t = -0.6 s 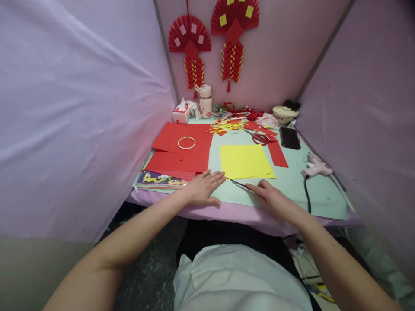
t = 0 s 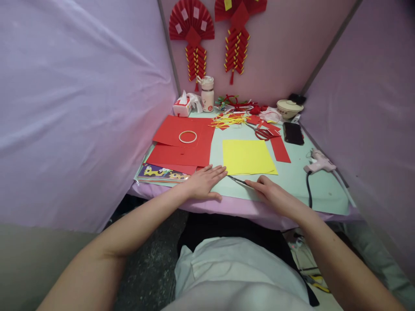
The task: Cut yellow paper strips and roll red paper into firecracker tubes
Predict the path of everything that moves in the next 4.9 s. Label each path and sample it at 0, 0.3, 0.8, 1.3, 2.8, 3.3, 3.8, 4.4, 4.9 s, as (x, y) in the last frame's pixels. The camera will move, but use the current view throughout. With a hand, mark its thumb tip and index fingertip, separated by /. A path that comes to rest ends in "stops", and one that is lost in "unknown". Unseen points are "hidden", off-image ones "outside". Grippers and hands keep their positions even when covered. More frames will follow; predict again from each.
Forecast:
utility knife: (244, 182) (243, 182) (244, 182) (250, 192) (286, 161) (282, 148) stops
right hand: (254, 191)/(242, 183) (254, 190)/(241, 182) (252, 188)/(241, 181) (265, 198)/(251, 190) (290, 173)/(285, 163) (285, 153)/(285, 150) (263, 175)/(261, 172) (263, 173)/(263, 176) (267, 174)/(267, 177)

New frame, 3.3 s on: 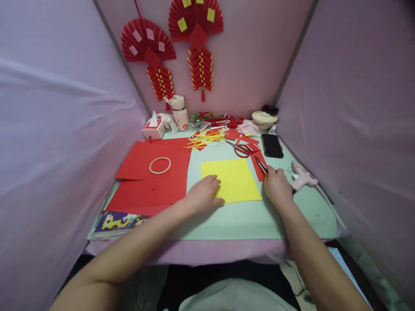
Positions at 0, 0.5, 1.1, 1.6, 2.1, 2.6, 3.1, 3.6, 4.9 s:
left hand: (221, 196)/(219, 181) (220, 204)/(218, 199) (224, 206)/(221, 207) (231, 202)/(227, 204) (241, 203)/(229, 201) (241, 202)/(230, 198) (251, 205)/(230, 196) (252, 203)/(231, 195) unknown
right hand: (267, 174)/(267, 168) (247, 205)/(246, 200) (248, 202)/(249, 204) (252, 202)/(253, 204) (252, 201)/(253, 204) (255, 201)/(257, 204) (255, 201)/(260, 206) (258, 203)/(261, 205) (264, 206)/(265, 205)

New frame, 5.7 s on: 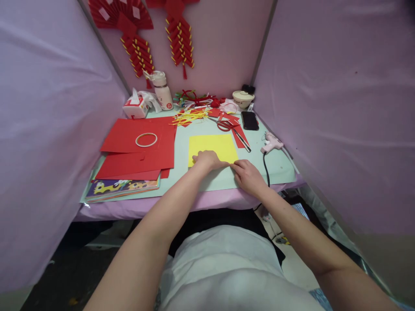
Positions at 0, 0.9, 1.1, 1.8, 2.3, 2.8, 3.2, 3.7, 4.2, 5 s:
left hand: (231, 163)/(213, 159) (230, 164)/(213, 160) (230, 164)/(213, 160) (226, 165)/(213, 162) (219, 166)/(211, 165) (217, 165)/(211, 165) (217, 165)/(212, 165) (207, 169)/(205, 166) (207, 166)/(205, 167) (205, 165)/(202, 168)
right hand: (237, 172)/(228, 166) (235, 173)/(231, 168) (238, 171)/(235, 167) (233, 173)/(225, 165) (228, 175)/(221, 167) (226, 174)/(220, 166) (224, 174)/(220, 168) (224, 174)/(217, 166) (216, 175)/(210, 168) (217, 175)/(211, 168)

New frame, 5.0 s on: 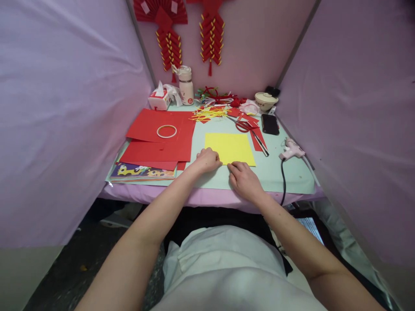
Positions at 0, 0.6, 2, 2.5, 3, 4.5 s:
left hand: (221, 162)/(217, 165) (218, 163)/(215, 166) (211, 163)/(209, 164) (209, 164)/(206, 166) stops
right hand: (232, 173)/(226, 166) (230, 173)/(226, 167) (224, 173)/(218, 167) (223, 174)/(219, 166) (218, 173)/(211, 167) (217, 174)/(211, 168)

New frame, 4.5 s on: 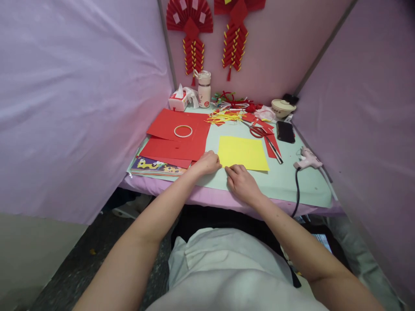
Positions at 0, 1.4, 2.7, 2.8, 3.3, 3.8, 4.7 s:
left hand: (220, 165)/(217, 168) (217, 166)/(215, 168) (213, 164)/(216, 162) (213, 164)/(216, 162) (213, 164)/(216, 162) (213, 164)/(216, 163) (227, 173)/(229, 170)
right hand: (230, 176)/(223, 169) (225, 175)/(220, 169) (223, 176)/(218, 167) (223, 176)/(218, 167) (221, 176)/(217, 167) (220, 177)/(217, 168) (237, 177)/(230, 169)

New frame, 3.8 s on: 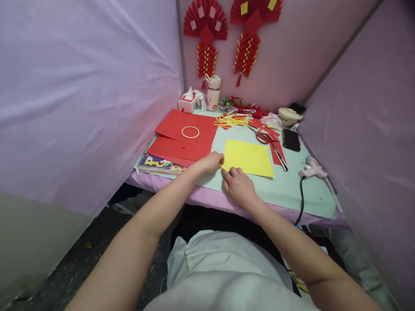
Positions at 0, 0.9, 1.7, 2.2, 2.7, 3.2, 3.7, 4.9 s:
left hand: (219, 166)/(222, 165) (232, 176)/(234, 173) (219, 176)/(219, 176) (238, 173)/(238, 174) (236, 174)/(237, 175) (229, 174)/(228, 175) (224, 169)/(226, 171) (239, 176)/(244, 175)
right hand: (225, 179)/(222, 170) (242, 180)/(236, 172) (241, 180)/(235, 173) (256, 175)/(246, 173) (251, 175)/(241, 174) (255, 175)/(246, 175) stops

